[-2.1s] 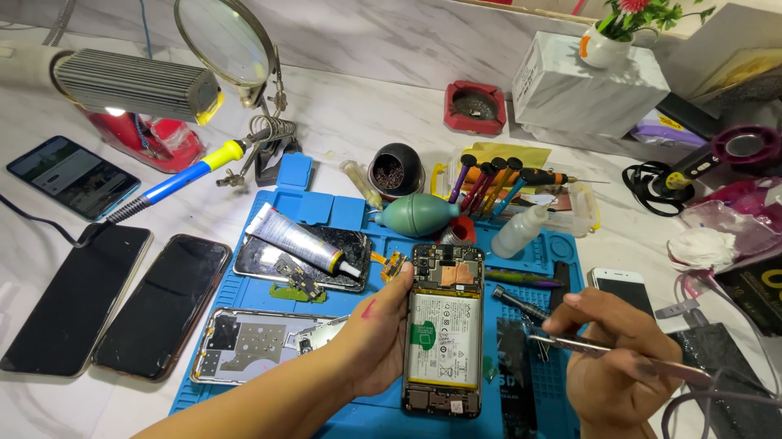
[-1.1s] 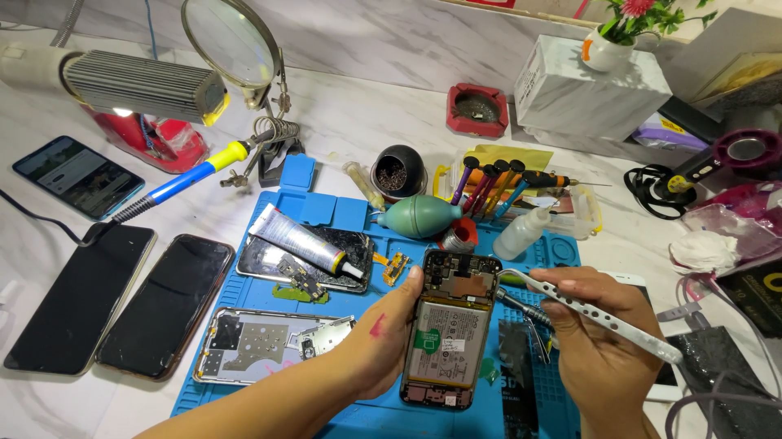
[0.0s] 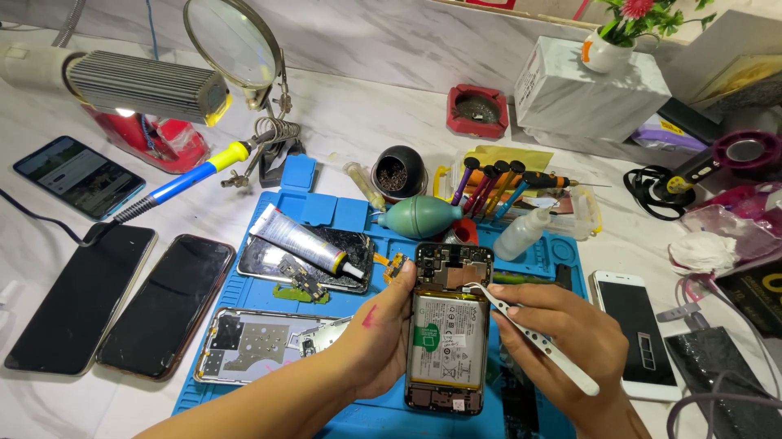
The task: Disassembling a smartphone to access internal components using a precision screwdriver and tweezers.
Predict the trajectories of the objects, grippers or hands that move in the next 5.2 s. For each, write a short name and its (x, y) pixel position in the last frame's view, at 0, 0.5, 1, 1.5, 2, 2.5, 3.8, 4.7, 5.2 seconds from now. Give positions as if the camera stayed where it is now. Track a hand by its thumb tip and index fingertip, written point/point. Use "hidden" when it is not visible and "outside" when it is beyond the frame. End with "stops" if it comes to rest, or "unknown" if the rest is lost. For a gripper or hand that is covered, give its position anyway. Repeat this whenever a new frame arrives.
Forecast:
curved silver tweezers: (535, 338) (533, 337) (538, 330) (563, 334) (547, 344) (562, 332) (482, 361) (497, 360) (510, 353)
left hand: (411, 263)/(464, 275) (412, 266)/(465, 277) (414, 265)/(461, 280) (408, 263)/(459, 274) (403, 260)/(456, 272) (403, 259)/(460, 272) (411, 266)/(478, 279) stops
right hand: (495, 324)/(508, 320) (495, 326)/(505, 324) (502, 321)/(511, 316) (517, 314)/(533, 312) (505, 323)/(519, 323) (516, 314)/(534, 311) (460, 344)/(464, 342) (462, 339)/(472, 336) (470, 336)/(483, 331)

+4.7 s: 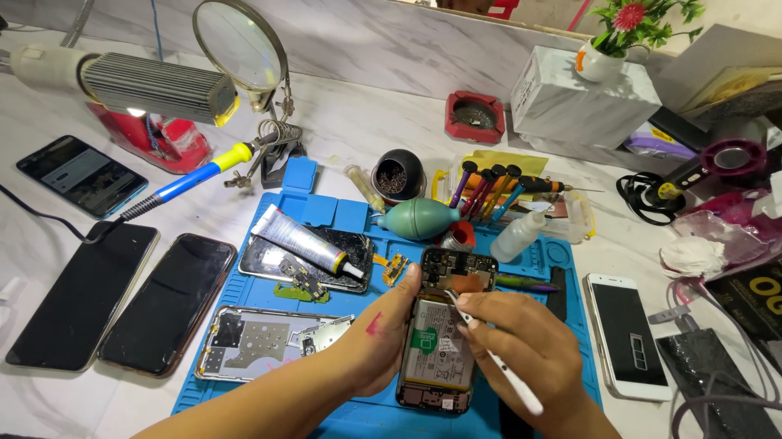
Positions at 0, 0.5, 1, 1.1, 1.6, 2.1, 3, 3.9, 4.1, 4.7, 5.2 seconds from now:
opened smartphone with exposed battery: (446, 330) (450, 331) (449, 333) (450, 333) (448, 333) (449, 332) (450, 335) (452, 334) (451, 331) (429, 294) (413, 276)
curved silver tweezers: (495, 354) (507, 347) (509, 347) (504, 347) (495, 352) (499, 351) (509, 343) (571, 312) (582, 306) (517, 299) (476, 346)
left hand: (417, 266)/(479, 280) (417, 267)/(476, 282) (423, 272)/(481, 285) (424, 273)/(483, 287) (425, 274)/(473, 288) (427, 275)/(472, 289) (423, 273)/(480, 288) (452, 312)/(462, 306) (442, 294)/(454, 302) (406, 266)/(421, 264) (360, 266)/(405, 237)
right hand: (461, 334)/(471, 331) (468, 331)/(481, 327) (471, 331)/(486, 329) (468, 333)/(481, 329) (458, 338)/(471, 333) (463, 338)/(475, 334) (469, 329)/(481, 325) (538, 289)/(539, 285) (559, 272)/(556, 270) (486, 295)/(494, 289) (442, 381)/(443, 291)

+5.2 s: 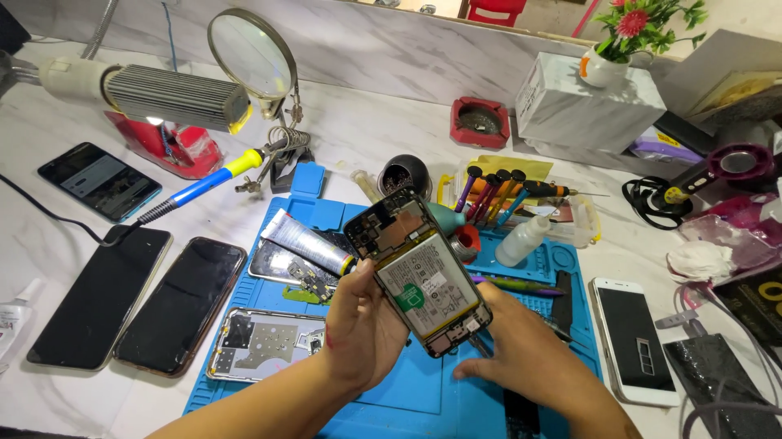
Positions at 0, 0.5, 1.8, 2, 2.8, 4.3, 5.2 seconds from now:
opened smartphone with exposed battery: (418, 274) (506, 314) (464, 318) (447, 314) (440, 307) (452, 314) (426, 290)
black and silver precision screwdriver: (584, 340) (584, 340) (584, 340) (584, 340) (584, 340) (584, 340) (527, 308)
left hand: (366, 265)/(410, 237) (391, 266)/(492, 288) (452, 305)/(497, 289) (418, 277)/(479, 290) (413, 267)/(470, 268) (426, 293)/(482, 315) (394, 259)/(449, 249)
right hand: (447, 379)/(447, 291) (561, 263)/(538, 263) (475, 329)/(497, 330) (470, 323)/(472, 310) (464, 323)/(465, 288) (470, 339)/(491, 342) (525, 321)/(527, 305)

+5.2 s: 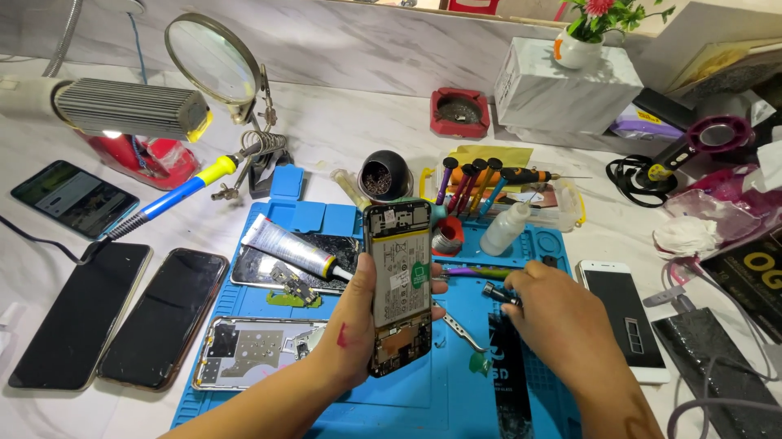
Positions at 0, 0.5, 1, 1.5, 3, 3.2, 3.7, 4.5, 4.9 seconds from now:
opened smartphone with exposed battery: (400, 285) (393, 283) (395, 288) (386, 291) (379, 292) (377, 290) (372, 289) stops
black-handled flat pry tool: (550, 263) (550, 263) (545, 297) (459, 306) (371, 378) (362, 382) (389, 367) (372, 389) (336, 390)
left hand: (362, 257)/(423, 242) (351, 255)/(416, 238) (352, 256)/(420, 238) (330, 255)/(428, 244) (320, 285)/(424, 251) (319, 281)/(422, 254) (319, 287)/(416, 251) (324, 275)/(413, 253) (323, 287)/(407, 243)
right hand: (508, 309)/(510, 293) (566, 281)/(556, 275) (539, 283)/(558, 237) (573, 269)/(589, 266) (439, 373)/(437, 341) (432, 370)/(436, 333) (429, 363)/(416, 355) (416, 364)/(427, 334) (448, 356)/(446, 312)

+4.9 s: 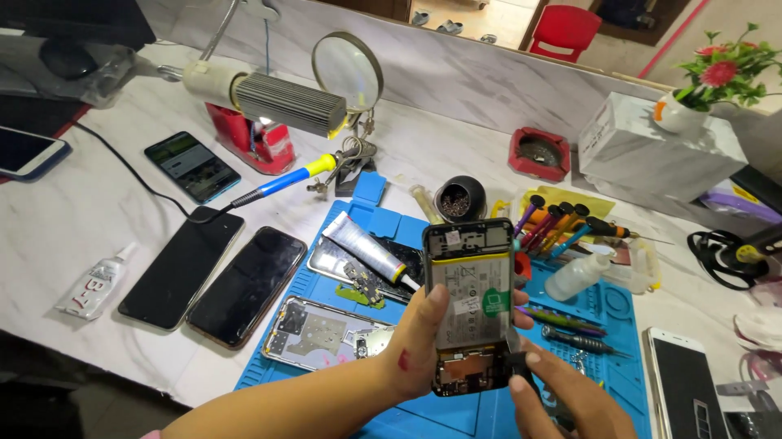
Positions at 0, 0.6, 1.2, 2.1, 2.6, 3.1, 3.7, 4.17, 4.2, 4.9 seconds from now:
black-handled flat pry tool: (528, 383) (516, 383) (514, 391) (517, 391) (516, 388) (527, 387) (527, 381) (514, 385) (514, 385) (544, 391)
right hand: (518, 390)/(525, 346) (503, 384)/(514, 345) (500, 385)/(517, 355) (502, 389)/(521, 364) (505, 393)/(496, 375) (515, 390)/(509, 374) (523, 386)/(506, 368) (499, 389)/(494, 369) (497, 389)/(496, 367) (528, 392)/(531, 369)

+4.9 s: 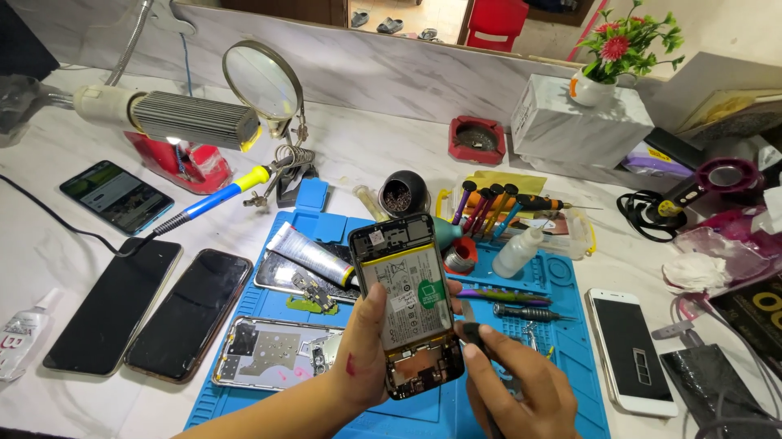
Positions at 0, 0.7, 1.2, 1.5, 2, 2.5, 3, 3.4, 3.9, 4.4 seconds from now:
black-handled flat pry tool: (481, 366) (451, 371) (452, 368) (453, 364) (460, 363) (487, 377) (526, 341) (544, 350) (485, 340) (489, 319)
left hand: (373, 289)/(438, 266) (362, 278)/(429, 256) (369, 282)/(433, 260) (392, 306)/(434, 269) (410, 347)/(434, 279) (399, 327)/(439, 280) (435, 292)/(442, 264) (441, 293)/(430, 276) (452, 309)/(445, 288) (453, 312)/(447, 286)
right hand: (470, 369)/(464, 348) (435, 373)/(447, 348) (435, 369)/(438, 351) (438, 368)/(432, 355) (452, 375)/(453, 353) (471, 359)/(481, 345) (488, 323)/(490, 314) (500, 337)/(503, 321) (477, 360)/(471, 310) (472, 336)/(488, 331)

